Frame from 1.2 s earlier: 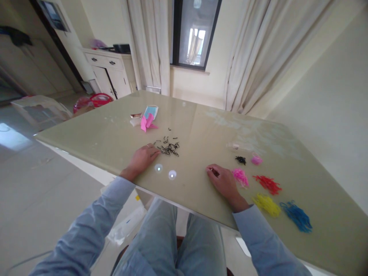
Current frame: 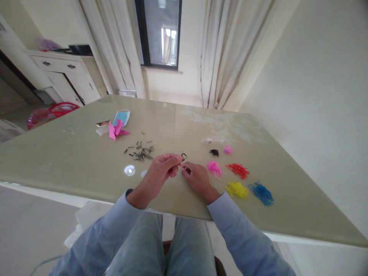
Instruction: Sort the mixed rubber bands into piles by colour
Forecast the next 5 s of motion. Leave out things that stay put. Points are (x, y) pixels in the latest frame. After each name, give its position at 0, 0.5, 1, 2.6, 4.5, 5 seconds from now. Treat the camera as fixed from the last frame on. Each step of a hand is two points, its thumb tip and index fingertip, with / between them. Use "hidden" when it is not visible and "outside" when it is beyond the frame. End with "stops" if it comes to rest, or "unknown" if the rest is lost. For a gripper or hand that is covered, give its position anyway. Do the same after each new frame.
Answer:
black rubber band: (184, 156) (212, 151) (215, 151) hidden hidden hidden
black rubber band: hidden hidden hidden hidden (151, 155) (169, 151)
left hand: (182, 158)/(182, 163) (211, 153)/(209, 156) (212, 151)/(212, 154) (207, 152)/(207, 153) unknown

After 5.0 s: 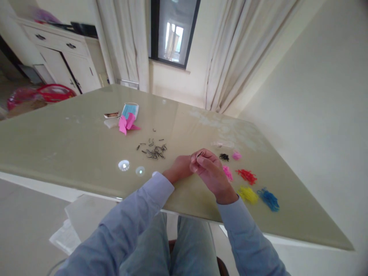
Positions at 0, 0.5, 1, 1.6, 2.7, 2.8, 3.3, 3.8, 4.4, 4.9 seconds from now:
black rubber band: (199, 154) (221, 163) (230, 159) hidden hidden hidden hidden hidden hidden hidden
black rubber band: hidden hidden hidden hidden hidden hidden (152, 153) (206, 163) (237, 154) (229, 156)
left hand: (196, 164)/(196, 164) (195, 164)/(196, 166) (195, 164)/(196, 165) (194, 164)/(196, 165) (145, 156)/(147, 155) (146, 156)/(148, 156) (152, 154)/(151, 157) (207, 170)/(203, 173) (235, 154)/(233, 156) (230, 153)/(227, 156)
right hand: (198, 157)/(198, 159) (222, 165)/(222, 167) (237, 161)/(235, 163) (231, 160)/(229, 162) (195, 167)/(193, 170) (195, 167)/(193, 170) (195, 167)/(193, 170) (194, 167)/(193, 170) (195, 171)/(194, 173) (193, 171)/(193, 173)

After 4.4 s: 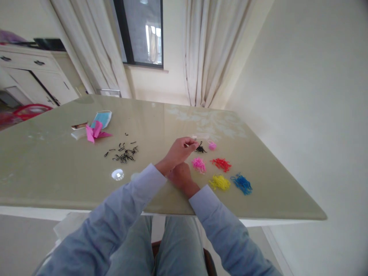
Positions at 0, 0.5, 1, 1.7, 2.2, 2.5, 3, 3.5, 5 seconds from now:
black rubber band: hidden hidden hidden hidden hidden hidden (139, 143) (148, 145) (204, 148)
left hand: (198, 144)/(198, 147) (203, 144)/(202, 148) (204, 146)/(203, 150) (161, 160)/(165, 159) (159, 166)/(164, 166) (160, 166)/(163, 167) (159, 166)/(165, 167) (159, 166)/(161, 169) (159, 163)/(162, 165)
right hand: (168, 168)/(169, 169) (167, 168)/(169, 171) (167, 167)/(169, 170) (171, 157)/(170, 163) (151, 148)/(150, 147) (141, 144)/(137, 146) (143, 143)/(142, 146) (144, 153)/(151, 152) (208, 148)/(206, 150)

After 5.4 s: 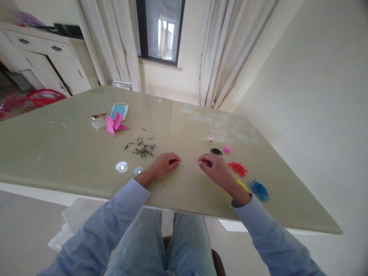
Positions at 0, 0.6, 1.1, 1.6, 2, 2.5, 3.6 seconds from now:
black rubber band: hidden hidden hidden (124, 149) (126, 149) (125, 147) (195, 151)
left hand: (178, 162)/(181, 164) (148, 153)/(151, 152) (124, 148)/(125, 150) (121, 147)/(124, 147) (123, 148)/(125, 148) (120, 149)/(125, 149) (192, 152)/(192, 155)
right hand: (201, 162)/(198, 164) (184, 165)/(181, 166) stops

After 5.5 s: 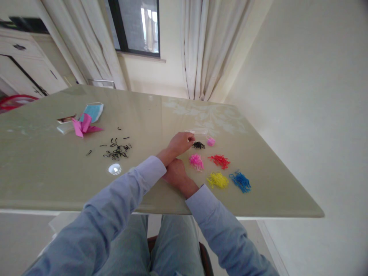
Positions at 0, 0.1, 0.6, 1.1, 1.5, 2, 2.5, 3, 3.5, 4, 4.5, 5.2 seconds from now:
black rubber band: (126, 138) (126, 138) (126, 138) (126, 138) (125, 137) (134, 133) (149, 151) (172, 153) (176, 157) (203, 145) hidden hidden
left hand: (192, 141)/(195, 142) (188, 140)/(191, 140) (152, 164)/(155, 163) (151, 164)/(156, 164) (149, 164)/(155, 165) (150, 163)/(154, 166) (150, 160)/(154, 162) (150, 159)/(153, 161) (150, 160)/(153, 162) (150, 158)/(152, 161) (150, 158)/(152, 160) (126, 160)/(131, 160)
right hand: (160, 169)/(161, 169) (161, 167)/(162, 168) (163, 156)/(161, 157) (135, 140)/(136, 140) (132, 136)/(130, 139) (136, 137)/(143, 138) (150, 156)/(155, 159) (172, 158)/(176, 162) (177, 162)/(181, 164) (207, 145)/(208, 148) (203, 142)/(202, 145) (159, 167)/(158, 168)

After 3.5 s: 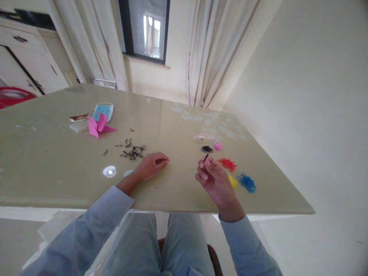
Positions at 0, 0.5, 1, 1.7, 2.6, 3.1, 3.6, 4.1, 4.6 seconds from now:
black rubber band: (206, 158) (213, 149) hidden hidden hidden hidden hidden hidden hidden
black rubber band: (105, 152) (105, 152) (105, 152) (105, 152) (122, 148) (190, 162) (212, 156) (212, 147) (213, 149)
left hand: (167, 161)/(169, 163) (167, 159)/(168, 162) (167, 159)/(168, 162) (147, 160)/(149, 161) (125, 148)/(123, 154) (187, 161)/(185, 160) (212, 158)/(208, 156) (211, 144)/(213, 146) (212, 148)/(211, 151)
right hand: (206, 163)/(207, 165) (216, 149)/(217, 152) (213, 146)/(212, 150) (175, 168)/(173, 169) (175, 168)/(172, 169) (174, 168)/(173, 170) (174, 168)/(174, 168) (175, 171)/(174, 172) (174, 167)/(173, 170)

